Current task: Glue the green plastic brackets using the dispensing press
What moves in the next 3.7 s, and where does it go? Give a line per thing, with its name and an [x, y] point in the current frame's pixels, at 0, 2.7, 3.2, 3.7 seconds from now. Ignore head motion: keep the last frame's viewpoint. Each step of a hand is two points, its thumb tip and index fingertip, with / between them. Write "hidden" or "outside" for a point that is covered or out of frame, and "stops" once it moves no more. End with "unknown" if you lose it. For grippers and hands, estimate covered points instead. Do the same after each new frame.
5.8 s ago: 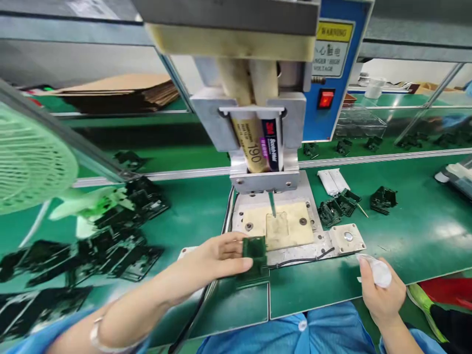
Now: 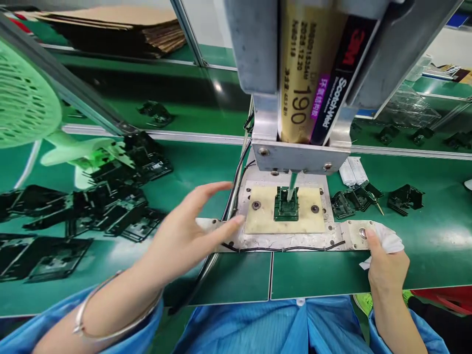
crumpled white wiping cloth: [385, 241] hidden [375, 229] [379, 239]

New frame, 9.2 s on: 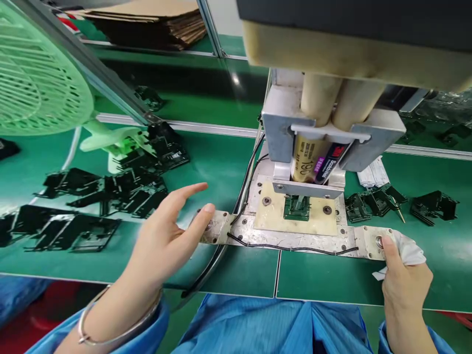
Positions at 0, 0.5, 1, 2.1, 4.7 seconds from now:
crumpled white wiping cloth: [405, 252] [402, 251] [401, 249] [395, 339] [406, 256]
green plastic bracket: [296, 206] [296, 206] [283, 266] outside [244, 108]
left hand: [211, 207]/[207, 189] [295, 224]/[288, 186] [300, 239]/[299, 254] outside/[254, 352] [231, 162]/[235, 145]
right hand: [381, 235]/[387, 235] [378, 234]/[385, 237] [380, 233]/[384, 233] [363, 323]/[372, 316] [388, 243]/[386, 250]

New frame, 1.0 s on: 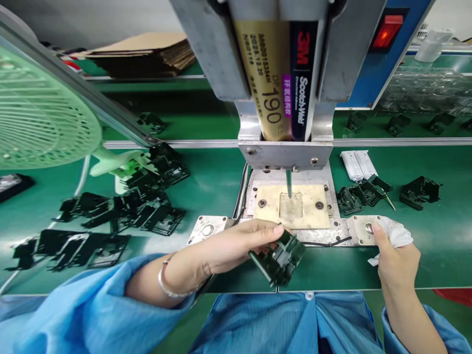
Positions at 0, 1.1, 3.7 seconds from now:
crumpled white wiping cloth: [394, 235] [385, 313] [400, 241]
green plastic bracket: [279, 258] [260, 344] [233, 122]
left hand: [289, 230]/[293, 246] outside/[247, 313] [225, 171]/[228, 155]
right hand: [372, 222]/[378, 222] [357, 303]/[365, 296] [382, 231]/[382, 239]

